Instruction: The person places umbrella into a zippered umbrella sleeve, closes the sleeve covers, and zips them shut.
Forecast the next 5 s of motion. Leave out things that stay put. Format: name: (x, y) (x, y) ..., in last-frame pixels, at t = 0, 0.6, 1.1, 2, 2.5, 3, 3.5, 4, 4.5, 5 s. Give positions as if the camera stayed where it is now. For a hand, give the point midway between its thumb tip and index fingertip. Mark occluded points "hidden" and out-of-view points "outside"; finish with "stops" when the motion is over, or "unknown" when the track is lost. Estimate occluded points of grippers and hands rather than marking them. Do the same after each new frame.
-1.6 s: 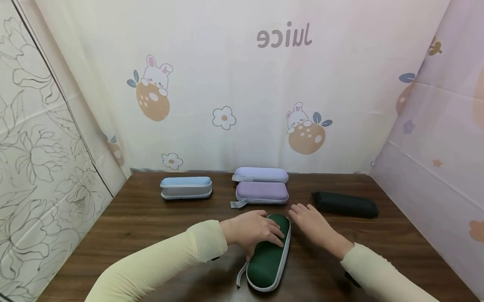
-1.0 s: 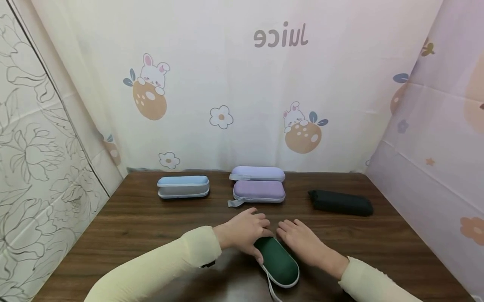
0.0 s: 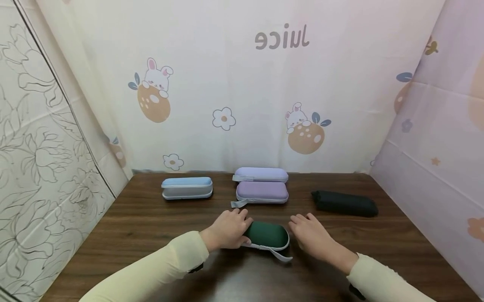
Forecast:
dark green zippered umbrella case: (259, 234) (257, 232) (256, 233) (261, 219) (266, 210) stops
left hand: (257, 232) (258, 232) (248, 232) (242, 218) (248, 209) (249, 209) (217, 185) (197, 183) (197, 186) (197, 187)
right hand: (302, 235) (291, 250) (291, 239) (296, 218) (299, 210) (298, 208) (316, 197) (344, 199) (354, 207) (352, 206)

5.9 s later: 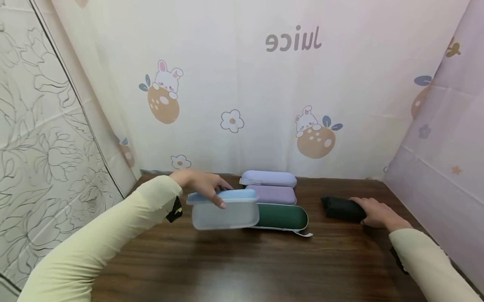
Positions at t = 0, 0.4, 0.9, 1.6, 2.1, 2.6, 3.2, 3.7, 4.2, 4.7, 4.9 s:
light blue zippered umbrella case: (225, 210) (255, 233) (267, 251) (267, 250) stops
black folded umbrella: (355, 211) (356, 210) (355, 210) (356, 213) (356, 218) (352, 235) (330, 256) (299, 258) (283, 256) (278, 257) (277, 257)
left hand: (237, 200) (269, 219) (280, 236) (280, 235) (280, 234) (281, 233) (282, 234) stops
right hand: (365, 213) (366, 214) (365, 213) (368, 214) (368, 220) (365, 236) (343, 257) (312, 259) (294, 258) (289, 261) (288, 262)

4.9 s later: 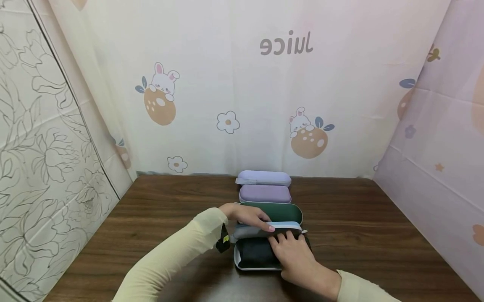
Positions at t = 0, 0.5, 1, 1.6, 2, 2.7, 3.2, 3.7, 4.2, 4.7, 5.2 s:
left hand: (281, 230) (281, 229) (280, 230) (281, 232) (279, 233) (281, 234) (275, 236) (260, 245) (260, 253) (258, 258) (264, 259)
right hand: (284, 257) (281, 256) (286, 250) (293, 225) (302, 223) (303, 227) (297, 233) (298, 242) (298, 251) (296, 257) (294, 259)

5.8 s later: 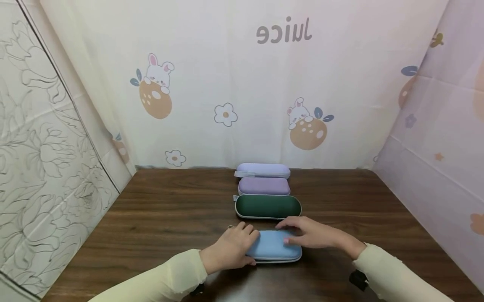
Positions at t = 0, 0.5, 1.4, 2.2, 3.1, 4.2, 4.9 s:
left hand: (265, 251) (255, 230) (264, 235) (270, 246) stops
right hand: (287, 237) (279, 251) (279, 250) (280, 231) (289, 232) (304, 237) (313, 245)

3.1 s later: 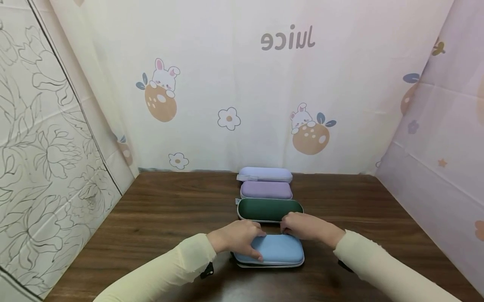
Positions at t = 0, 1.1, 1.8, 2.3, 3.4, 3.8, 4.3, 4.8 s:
light blue zippered umbrella case: (269, 251) (269, 252) (269, 250) (264, 254) (263, 265) (265, 266) (266, 268) (261, 261)
left hand: (272, 249) (271, 251) (269, 249) (269, 253) (268, 265) (271, 265) (267, 267) (262, 259)
right hand: (291, 236) (306, 241) (315, 249) (305, 243) (292, 236) (296, 258) (290, 256) (301, 261)

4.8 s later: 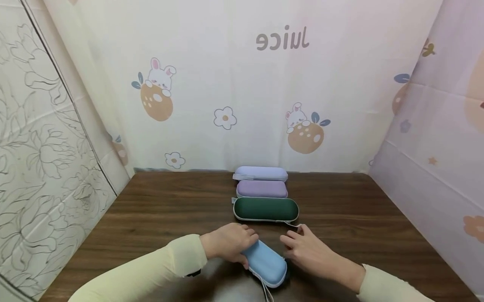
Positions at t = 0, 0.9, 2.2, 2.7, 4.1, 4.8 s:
light blue zippered umbrella case: (258, 258) (258, 255) (255, 253) (254, 256) (250, 257) (247, 253)
right hand: (297, 258) (298, 273) (297, 267) (295, 271) (294, 262) (290, 271)

